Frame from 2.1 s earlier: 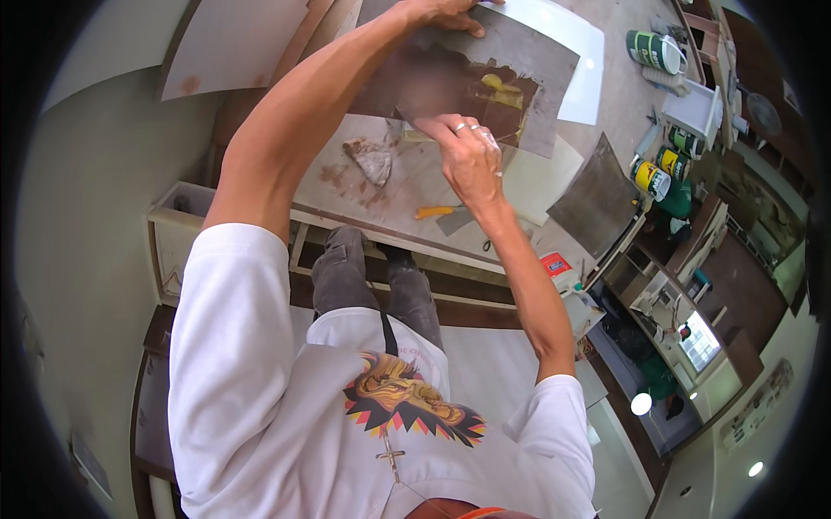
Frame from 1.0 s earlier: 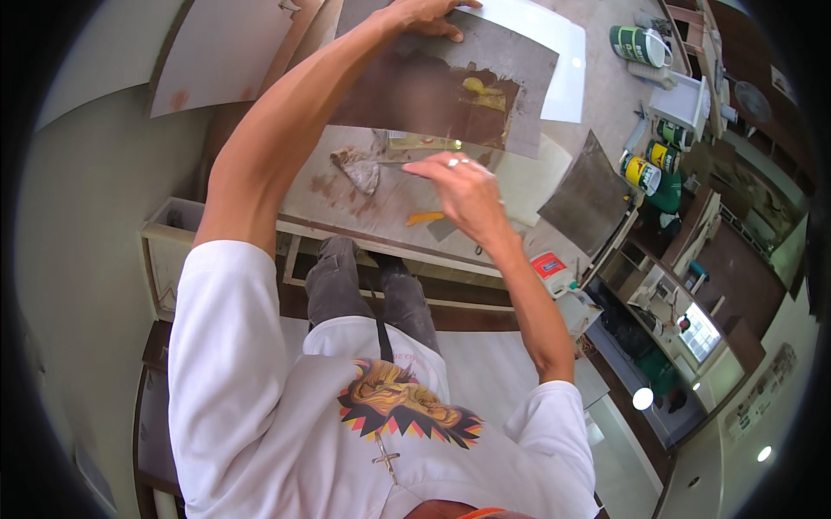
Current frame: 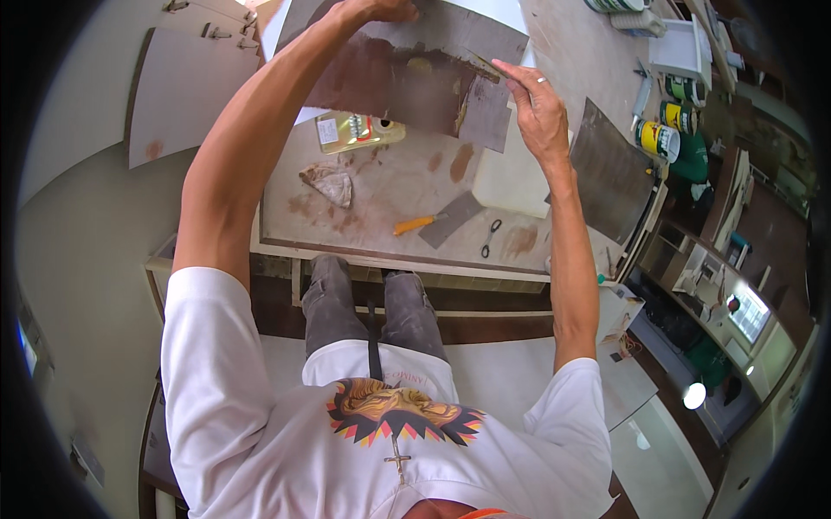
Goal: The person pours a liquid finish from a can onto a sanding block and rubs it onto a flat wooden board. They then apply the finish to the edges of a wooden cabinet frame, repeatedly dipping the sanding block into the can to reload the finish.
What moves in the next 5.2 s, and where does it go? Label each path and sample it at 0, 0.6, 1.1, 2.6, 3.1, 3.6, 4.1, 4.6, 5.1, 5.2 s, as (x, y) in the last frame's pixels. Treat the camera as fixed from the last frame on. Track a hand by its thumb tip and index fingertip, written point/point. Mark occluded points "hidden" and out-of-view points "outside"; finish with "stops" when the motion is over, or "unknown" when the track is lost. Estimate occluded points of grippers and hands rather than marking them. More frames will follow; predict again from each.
brown laminate sheet: (405, 65) (447, 57) (449, 54) (446, 61) stops
small dark flat scraper: (493, 66) (502, 76) (534, 95) (532, 90) (504, 129) (549, 101) (548, 121) (533, 152) (566, 107) (564, 106)
left hand: (409, 15)/outside (461, 1)/outside stops
right hand: (517, 84)/(498, 65) (532, 81)/(505, 72) (559, 105)/(540, 95) (556, 107)/(543, 94) (521, 139)/(505, 127) (565, 122)/(559, 107) (561, 151)/(548, 133) (549, 174)/(538, 156) (583, 113)/(574, 103) (580, 110)/(569, 100)

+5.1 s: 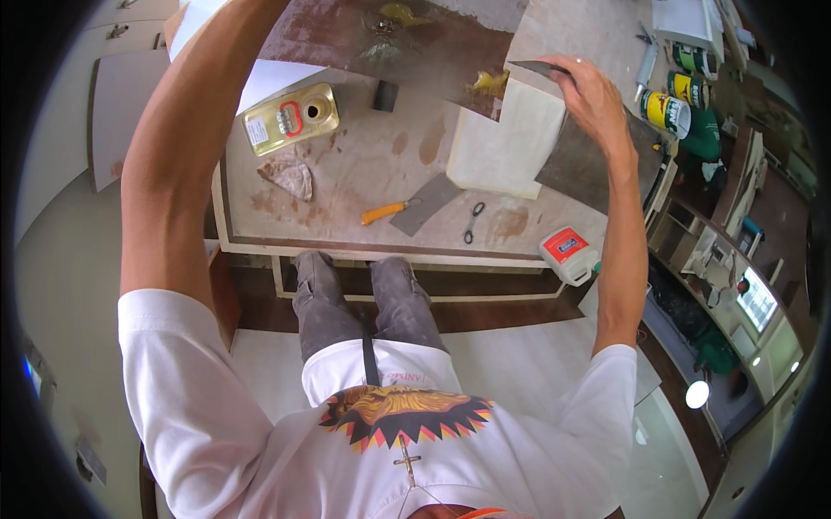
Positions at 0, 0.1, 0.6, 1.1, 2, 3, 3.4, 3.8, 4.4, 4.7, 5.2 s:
brown laminate sheet: (392, 32) (392, 33) (390, 34) (389, 34) (396, 34) (394, 32) (397, 32) (400, 31) (380, 29) (365, 28) (272, 66)
small dark flat scraper: (536, 67) (533, 67) (508, 71) (482, 97) (464, 56) (439, 95) (437, 131) outside (520, 51) (552, 72) (485, 56)
left hand: outside outside outside outside outside outside outside outside outside outside (227, 131)/(211, 117)
right hand: (559, 74)/(546, 62) (555, 70)/(540, 58) (540, 87)/(522, 73) (513, 120)/(489, 102) (498, 56)/(474, 42) (464, 105)/(440, 89) (472, 135)/(447, 119) (497, 13)/outside (539, 67)/(527, 43) (573, 90)/(564, 71) (517, 76)/(499, 44)

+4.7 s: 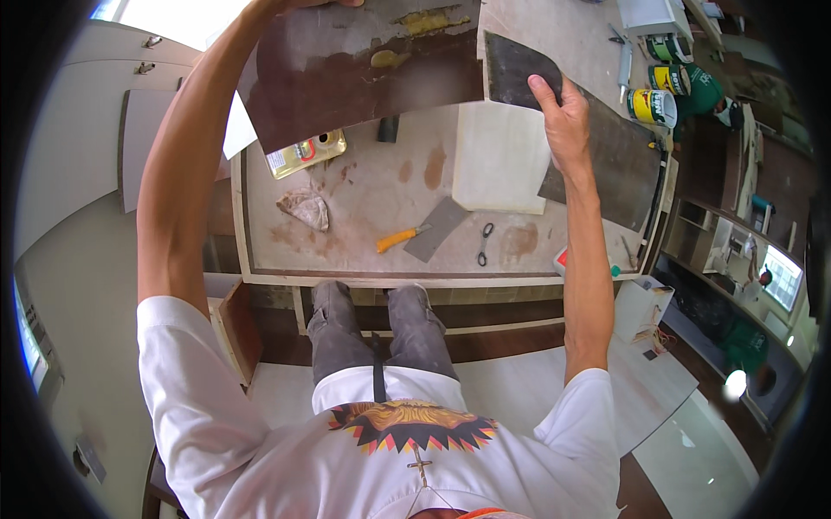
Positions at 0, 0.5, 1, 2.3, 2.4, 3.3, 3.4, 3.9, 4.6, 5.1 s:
brown laminate sheet: (370, 62) (295, 92) (263, 114) (282, 90) (279, 90) (270, 96) (263, 99) (271, 94) (269, 106) (278, 100)
small dark flat scraper: (519, 71) (449, 54) (221, 136) (207, 134) (208, 137) (205, 149) (203, 160) (199, 158) (212, 196) (221, 130)
left hand: (367, 6)/outside (258, 145)/(244, 135) (286, 162)/(276, 158) (313, 159)/(309, 142) (312, 158)/(303, 137) (290, 163)/(284, 156) (284, 162)/(277, 154) (295, 163)/(293, 158) (289, 158)/(286, 157) (299, 150)/(305, 151)
right hand: (539, 80)/(531, 69) (472, 61)/(458, 44) (239, 132)/(225, 126) (219, 131)/(207, 126) (222, 138)/(209, 134) (218, 149)/(204, 145) (212, 157)/(199, 155) (206, 151)/(193, 152) (222, 190)/(204, 191) (228, 122)/(215, 120)

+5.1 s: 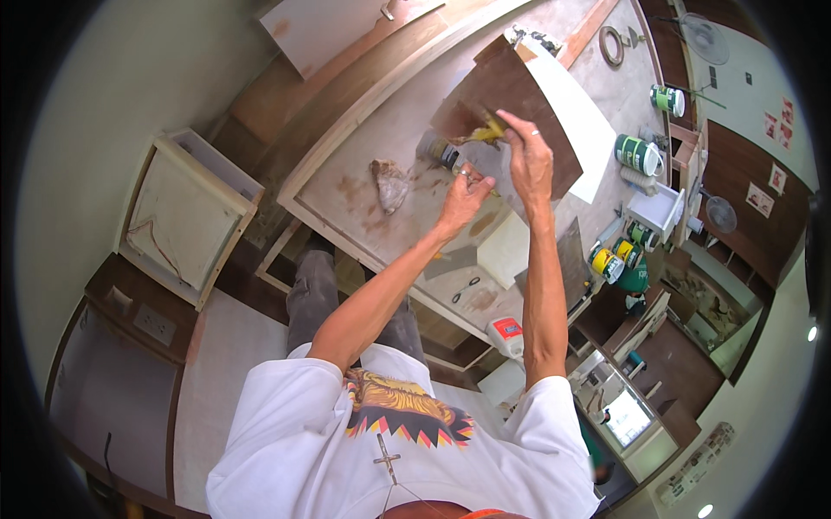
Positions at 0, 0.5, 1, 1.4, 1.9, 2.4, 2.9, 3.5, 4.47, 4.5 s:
brown laminate sheet: (504, 127) (508, 120) (503, 120) (490, 118) (488, 123) (482, 121) (473, 122) (486, 127) stops
small dark flat scraper: (495, 123) (484, 123) (476, 146) (518, 138) (504, 136) (439, 180) (512, 154) (477, 172) (516, 176) (514, 174)
left hand: (491, 177)/(480, 173) (496, 185)/(488, 178) (490, 181)/(485, 178) (495, 187)/(488, 183) (494, 199)/(480, 180) (492, 193)/(481, 172) (489, 201)/(475, 176) (486, 198)/(478, 174) (493, 232)/(486, 200) (493, 233)/(485, 200)
right hand: (510, 130)/(501, 113) (499, 143)/(490, 127) (497, 158)/(485, 139) (531, 148)/(526, 132) (516, 146)/(512, 130) (468, 185)/(452, 170) (527, 165)/(522, 149) (489, 180)/(482, 164) (526, 188)/(526, 171) (524, 188)/(523, 171)

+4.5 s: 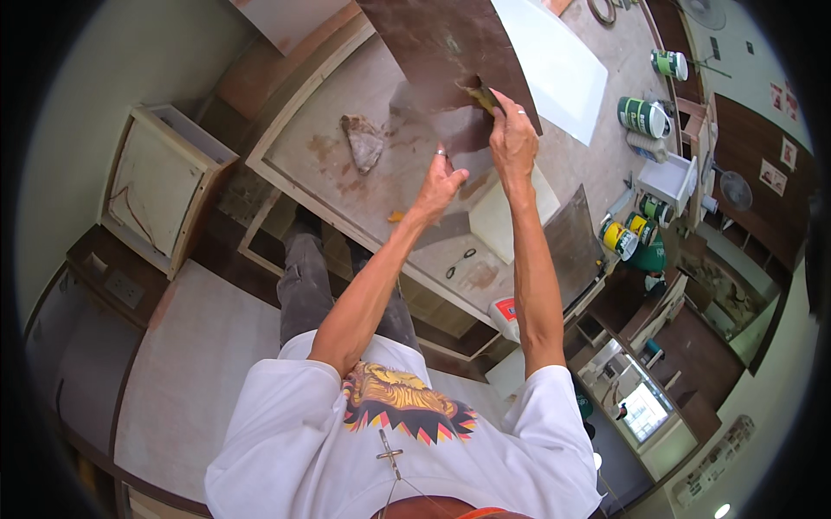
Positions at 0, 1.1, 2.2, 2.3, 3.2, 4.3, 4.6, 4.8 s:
brown laminate sheet: (448, 54) (460, 64) (467, 67) (465, 66) (474, 72) stops
small dark flat scraper: (483, 96) (490, 114) (508, 123) (508, 119) (485, 160) (519, 154) (531, 130) (522, 130)
left hand: (468, 169)/(457, 135) (469, 167)/(455, 125) (430, 100)/(449, 102) (438, 94)/(449, 101) (439, 92)/(444, 100) (455, 106)/(484, 109) stops
right hand: (497, 111)/(493, 92) (512, 132)/(504, 114) (522, 134)/(516, 119) (525, 132)/(518, 117) (509, 170)/(497, 155) (528, 178)/(522, 155) (543, 152)/(537, 134) (538, 155)/(529, 138)

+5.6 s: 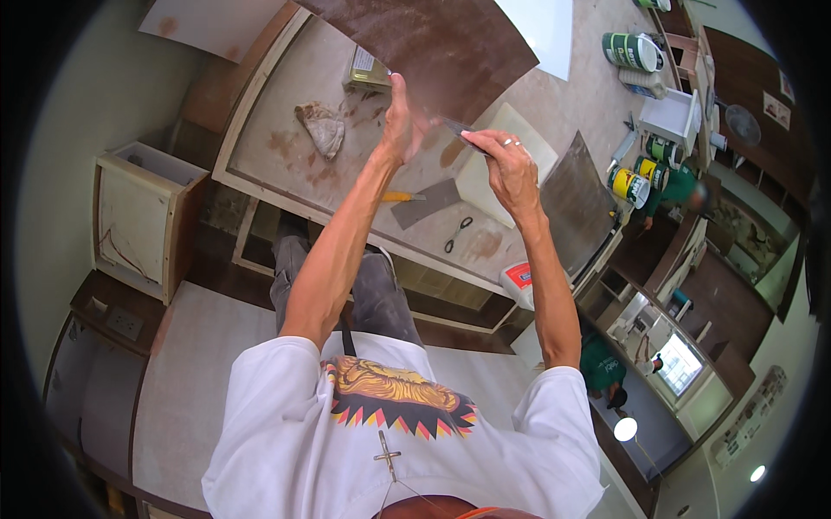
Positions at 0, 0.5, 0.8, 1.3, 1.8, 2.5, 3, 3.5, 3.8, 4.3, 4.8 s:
brown laminate sheet: (426, 39) (430, 32) (428, 34) (431, 33) (434, 37) (434, 35) (435, 31) (440, 36) (440, 41) (443, 36) (442, 43)
small dark flat scraper: (460, 131) (488, 81) (492, 70) (475, 87) (474, 138) (490, 52) (469, 80) (467, 110) (498, 116) (466, 39) (533, 87)
left hand: (395, 71)/(435, 70) (412, 78)/(427, 84) (424, 81)/(427, 88) (425, 76)/(427, 84) (425, 81)/(427, 88) (434, 86)/(435, 90) (422, 81)/(422, 87) (425, 81)/(426, 87) (420, 82)/(422, 88) (441, 90)/(441, 94) (422, 87)/(428, 89)
right hand: (492, 151)/(470, 136) (508, 101)/(498, 83) (515, 81)/(505, 65) (496, 102)/(484, 90) (500, 142)/(487, 126) (513, 61)/(497, 43) (490, 90)/(477, 77) (494, 122)/(477, 106) (510, 117)/(502, 99) (493, 63)/(476, 40) (537, 99)/(533, 82)

